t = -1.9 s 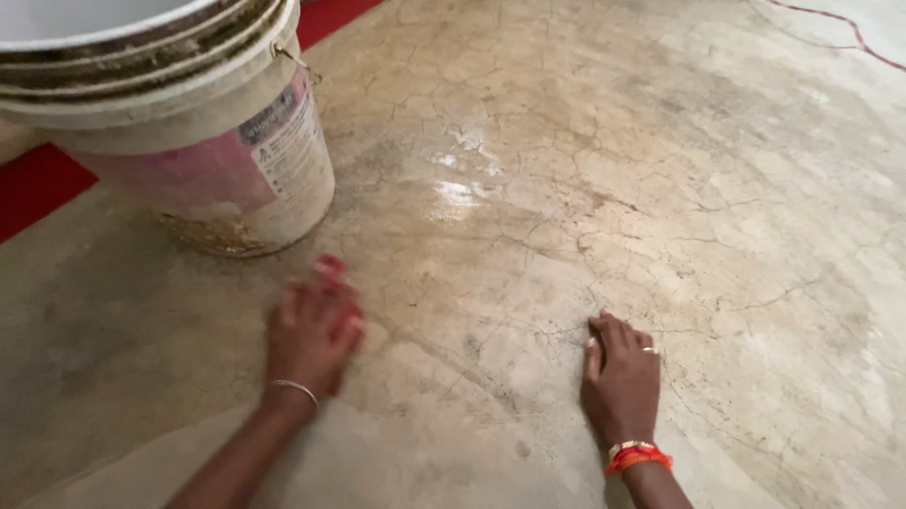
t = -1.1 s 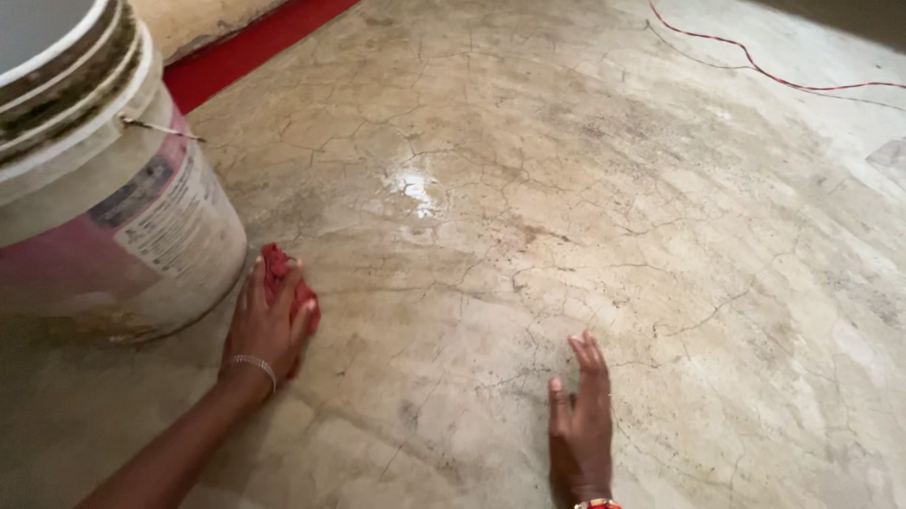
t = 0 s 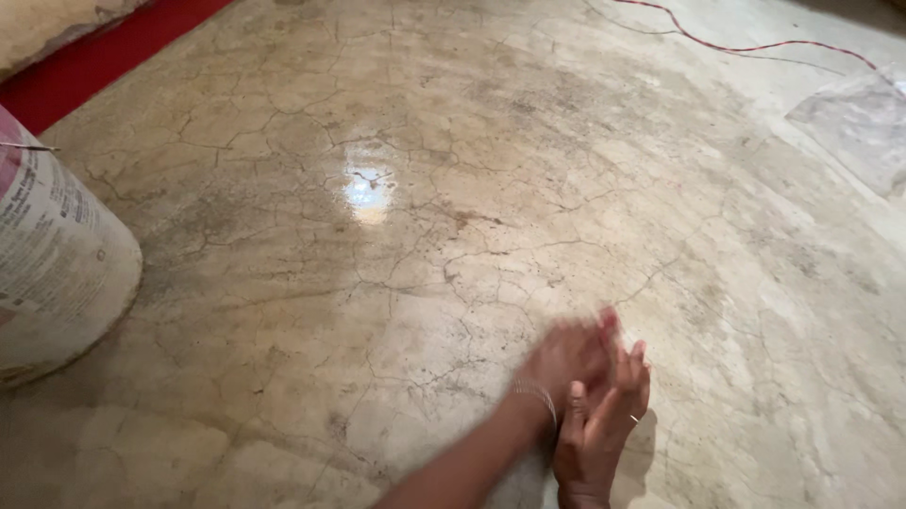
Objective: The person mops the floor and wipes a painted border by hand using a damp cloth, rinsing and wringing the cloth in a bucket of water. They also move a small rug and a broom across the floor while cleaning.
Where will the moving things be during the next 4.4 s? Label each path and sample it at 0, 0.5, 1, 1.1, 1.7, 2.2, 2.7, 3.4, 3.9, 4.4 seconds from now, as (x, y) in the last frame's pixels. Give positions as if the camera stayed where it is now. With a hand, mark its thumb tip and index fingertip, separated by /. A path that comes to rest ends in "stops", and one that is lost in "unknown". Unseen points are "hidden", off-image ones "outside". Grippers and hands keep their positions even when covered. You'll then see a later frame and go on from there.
red cloth: (600, 339) (381, 199) (441, 321) (278, 314) (474, 375) (568, 409) (277, 208) (313, 203) (707, 407) (298, 246)
left hand: (573, 366)/(580, 333) (403, 220)/(388, 207) (452, 349)/(462, 322) (331, 326)/(326, 276) (482, 415)/(481, 384) (559, 464)/(564, 410) (337, 226)/(307, 202) (349, 230)/(337, 213) (673, 441)/(703, 410) (365, 276)/(344, 247)
right hand: (573, 380)/(619, 344) (609, 378)/(655, 351) (638, 373)/(670, 350) (636, 382)/(661, 355) (654, 417)/(673, 382) (621, 403)/(642, 368) (623, 419)/(660, 376) (633, 436)/(675, 400) (672, 437)/(728, 412) (687, 419)/(687, 391)

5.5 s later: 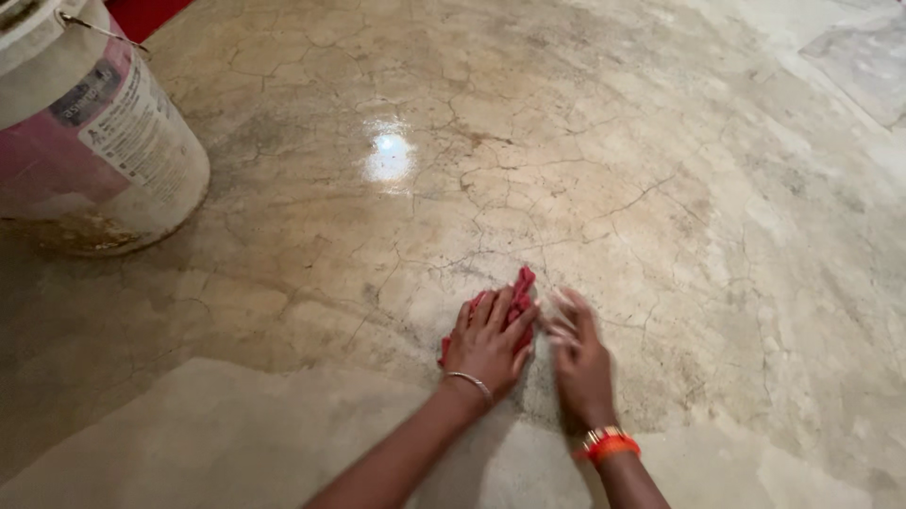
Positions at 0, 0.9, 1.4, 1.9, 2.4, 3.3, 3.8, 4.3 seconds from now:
red cloth: (510, 300) (404, 248) (525, 146) (475, 273) (606, 152) (293, 189) outside hidden
white plastic bucket with pink label: (85, 127) (85, 127) (85, 127) (85, 127) (85, 127) (85, 127) (85, 127) outside
left hand: (518, 346)/(517, 298) (415, 279)/(412, 238) (536, 178)/(534, 146) (478, 305)/(497, 273) (611, 187)/(612, 141) (279, 208)/(287, 167) outside outside
right hand: (558, 340)/(568, 293) (657, 342)/(677, 311) (662, 340)/(709, 312) (690, 351)/(727, 332) (684, 350)/(741, 329) (467, 255)/(483, 221) outside outside

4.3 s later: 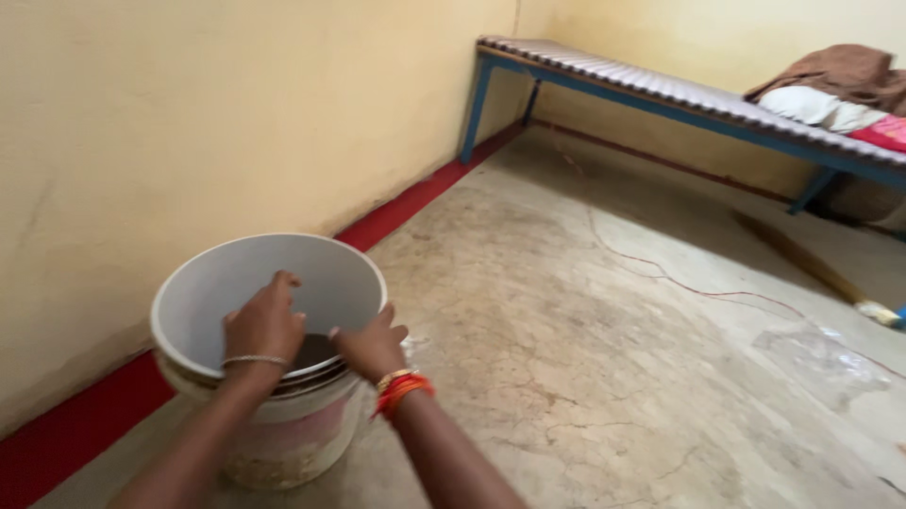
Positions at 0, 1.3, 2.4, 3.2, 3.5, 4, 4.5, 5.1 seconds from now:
red cloth: hidden hidden outside (674, 490) (675, 470) (714, 399) (717, 369) hidden
white plastic bucket with pink label: (276, 353) (579, 410) (722, 487) (738, 500) (704, 470) stops
left hand: (300, 312)/(293, 283) (623, 377)/(627, 384) (660, 470)/(642, 441) (665, 474)/(650, 462) (684, 400)/(659, 398) (664, 343)/(668, 368) (767, 390)/(747, 387) (755, 376)/(737, 396)
right hand: (336, 330)/(391, 313) (632, 427)/(619, 425) (670, 485)/(658, 475) outside/(640, 508) (659, 444)/(650, 444) (744, 353)/(698, 368) (728, 371)/(685, 367) (717, 377)/(707, 387)

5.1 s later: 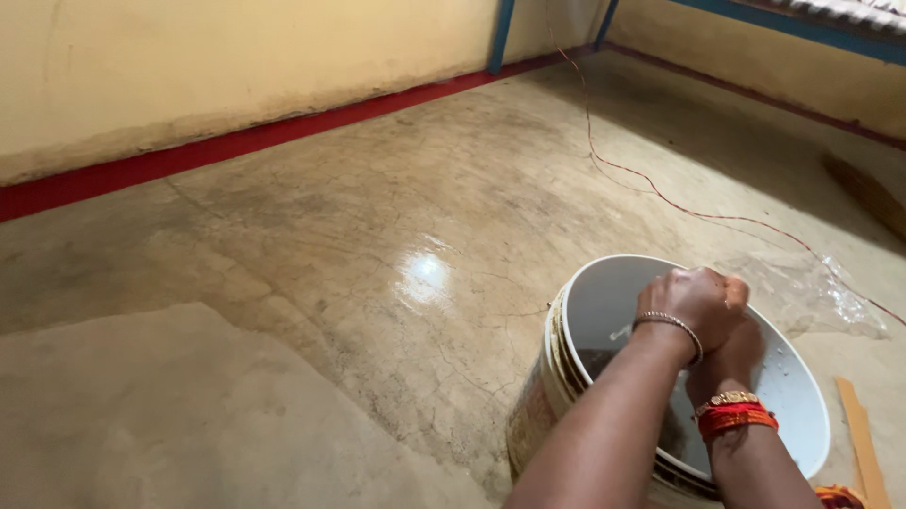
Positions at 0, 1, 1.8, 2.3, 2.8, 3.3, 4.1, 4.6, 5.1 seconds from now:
red cloth: hidden (166, 333) (79, 421) (79, 421) (79, 421) (79, 421) (72, 333) (78, 288) (209, 303)
left hand: (733, 283)/(714, 310) (146, 314)/(149, 314) outside outside outside outside (154, 331)/(158, 301) (136, 308)/(134, 283) (247, 333)/(248, 307)
right hand: (709, 296)/(698, 309) (175, 311)/(186, 296) (7, 411)/(12, 398) outside outside outside (240, 316)/(251, 313) (267, 337)/(277, 312) (286, 315)/(311, 293)

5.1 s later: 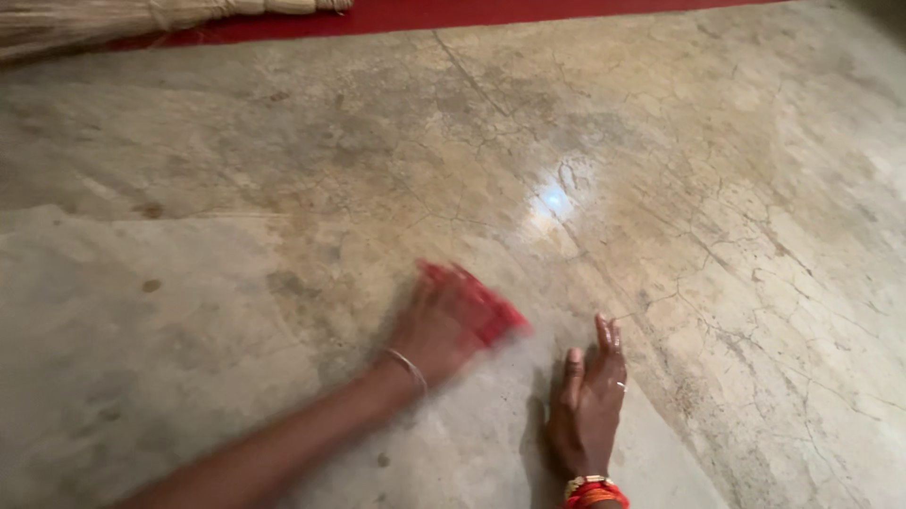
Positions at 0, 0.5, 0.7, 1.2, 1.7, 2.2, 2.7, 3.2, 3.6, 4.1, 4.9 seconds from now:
red cloth: (478, 304) (574, 313) (410, 276) (451, 380) (452, 304) (40, 205) (349, 369) (221, 223) outside (284, 373) (99, 337)
left hand: (486, 335)/(483, 291) (575, 358)/(588, 327) (411, 311)/(428, 288) (446, 412)/(470, 374) (470, 328)/(481, 297) (111, 218)/(84, 206) (357, 401)/(366, 364) (281, 258)/(263, 230) (51, 272)/(81, 250) (320, 399)/(336, 345) (230, 375)/(251, 310)
right hand: (577, 351)/(604, 318) (594, 345)/(629, 321) (572, 346)/(602, 312) (564, 319)/(601, 298) (503, 313)/(546, 285) (472, 324)/(506, 284) (429, 325)/(465, 289) (398, 338)/(441, 294) (393, 334)/(430, 294) (391, 345)/(417, 296) (278, 372)/(305, 317)

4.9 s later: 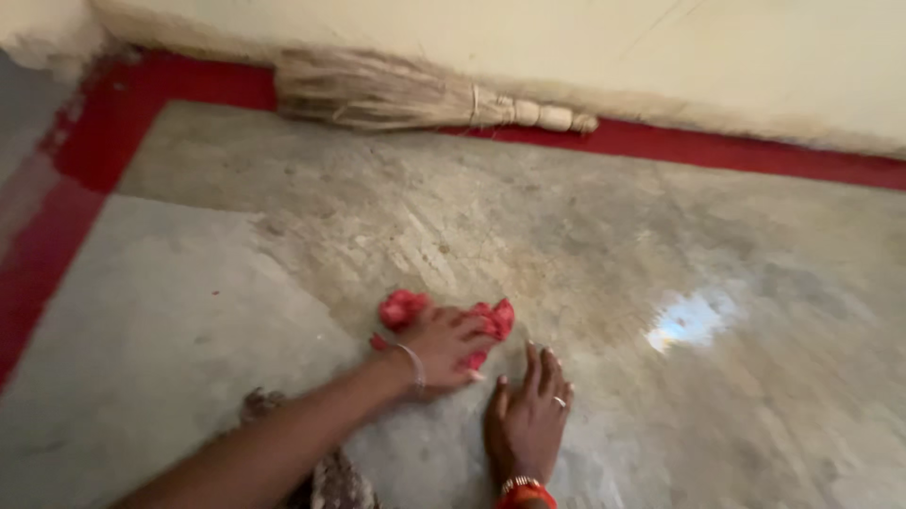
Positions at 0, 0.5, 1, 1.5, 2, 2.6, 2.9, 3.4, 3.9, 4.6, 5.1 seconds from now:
red cloth: (450, 322) (299, 209) (353, 277) (334, 230) (40, 181) (41, 197) (81, 161) (72, 170) outside outside (162, 315)
small brown striped rug: (304, 467) (304, 467) (304, 467) (304, 467) (304, 467) (304, 467) (304, 467) (304, 467) (267, 493) outside outside
left hand: (474, 367)/(493, 328) (332, 216)/(327, 189) (331, 314)/(345, 294) (353, 249)/(363, 227) (101, 199)/(64, 182) (92, 198)/(70, 186) (110, 162)/(94, 139) (93, 196)/(69, 173) outside outside (129, 344)/(127, 321)
right hand: (504, 376)/(530, 344) (499, 361)/(519, 328) (417, 327)/(439, 302) (328, 275)/(357, 240) (332, 279)/(354, 246) (260, 274)/(275, 239) (261, 276)/(277, 239) (264, 271)/(279, 228) (219, 395)/(253, 328) (252, 466)/(325, 370) (256, 454)/(328, 364)

